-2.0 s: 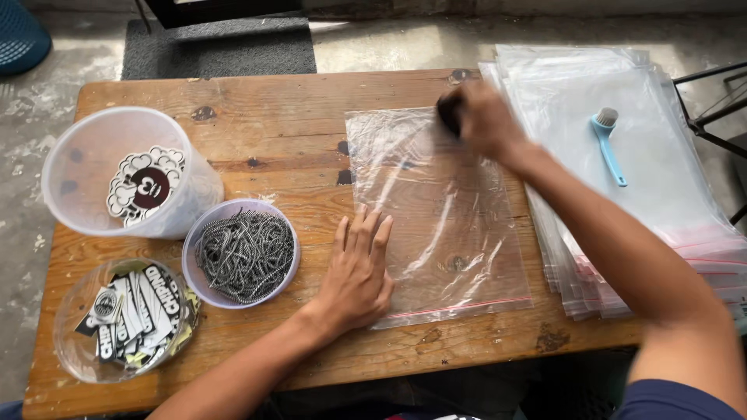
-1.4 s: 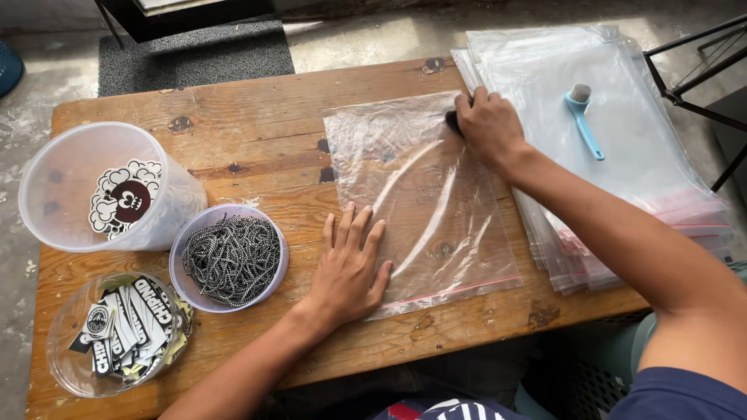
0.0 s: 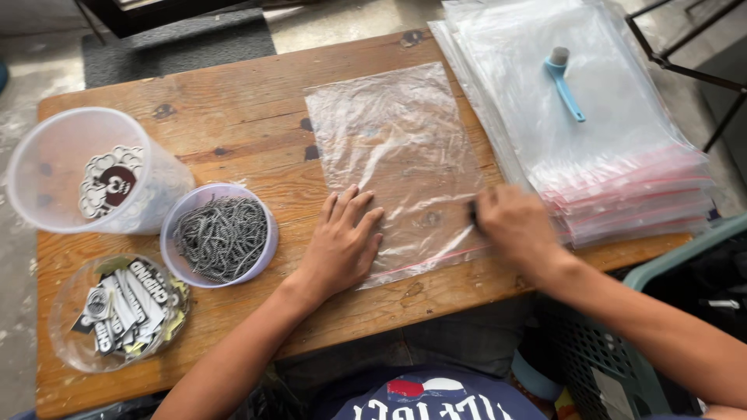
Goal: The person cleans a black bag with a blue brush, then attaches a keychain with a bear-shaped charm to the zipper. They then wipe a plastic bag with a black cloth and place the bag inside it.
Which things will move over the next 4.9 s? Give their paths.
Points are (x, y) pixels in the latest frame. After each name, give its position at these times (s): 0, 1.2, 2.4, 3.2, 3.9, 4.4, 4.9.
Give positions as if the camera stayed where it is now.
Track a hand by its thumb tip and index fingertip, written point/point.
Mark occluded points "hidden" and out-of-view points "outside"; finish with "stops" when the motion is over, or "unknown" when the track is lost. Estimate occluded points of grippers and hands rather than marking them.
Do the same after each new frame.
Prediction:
clear zip plastic bag: (394, 173) (408, 150) (402, 176) stops
black cloth: (475, 213) (499, 160) (373, 228) (335, 164) (371, 182) (429, 98) (455, 144)
left hand: (378, 238)/(383, 213) (303, 116)/(269, 89) (348, 216)/(349, 162) (344, 223)/(331, 175) (359, 226)/(350, 183) (362, 228)/(356, 193) (368, 241)/(370, 205)
right hand: (492, 210)/(489, 203) (470, 161)/(475, 162) (387, 231)/(360, 215) (348, 171)/(339, 159) (376, 181)/(374, 170) (436, 101)/(436, 90) (470, 156)/(470, 143)

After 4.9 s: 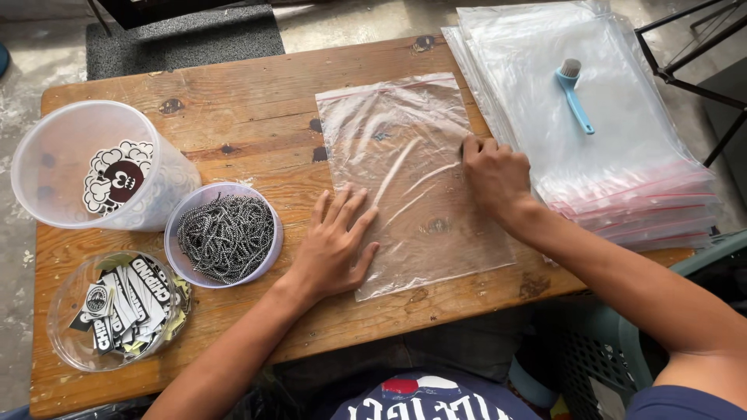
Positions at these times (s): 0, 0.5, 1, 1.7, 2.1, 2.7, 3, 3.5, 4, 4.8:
clear zip plastic bag: (412, 183) (412, 183) (412, 183) (420, 175) (377, 127) (398, 160) (393, 160) (394, 158) (388, 158) (388, 158)
black cloth: (463, 150) (494, 199) (495, 232) (530, 74) stops
left hand: (375, 246)/(379, 209) (386, 269)/(395, 235) (390, 266)/(395, 235) (355, 211)/(359, 209) (219, 85)/(216, 64) (399, 260)/(394, 254) (396, 245)/(392, 245) (334, 260)/(342, 233) (460, 277)/(446, 233) (585, 335)/(583, 322)
right hand: (478, 163)/(479, 151) (508, 210)/(510, 201) (504, 228)/(516, 227) (505, 124)/(470, 129) (501, 164)/(491, 180) (471, 196)/(495, 176) (425, 248)/(432, 218) (493, 217)/(487, 192) (525, 277)/(527, 253) outside

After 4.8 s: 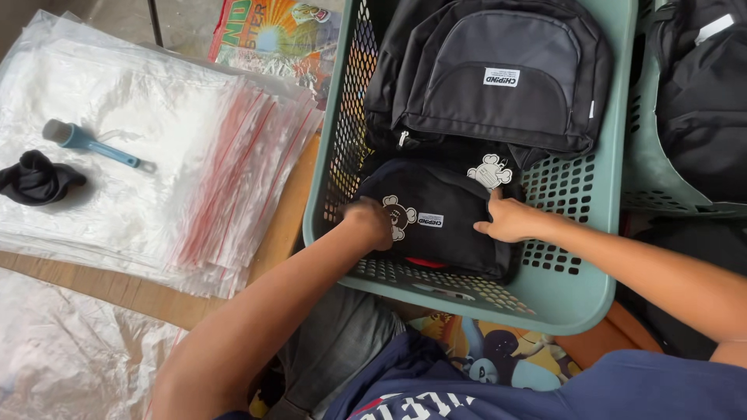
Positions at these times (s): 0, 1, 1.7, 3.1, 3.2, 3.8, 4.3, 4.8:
clear zip plastic bag: (76, 356) (76, 356) (76, 356) (76, 356) (76, 356) (76, 356) (28, 366) (29, 368)
black pouch with charm: (434, 216) (264, 309) (133, 401) outside outside (93, 396) (99, 391) (127, 393)
left hand: (389, 224)/(381, 215) (91, 344)/(58, 307) outside outside/(32, 399) outside/(27, 397) outside outside (101, 417)/outside
right hand: (477, 225)/(498, 193) (374, 279)/(349, 222) (157, 335)/(170, 323) outside outside outside (61, 403)/outside (96, 396)/(17, 379)

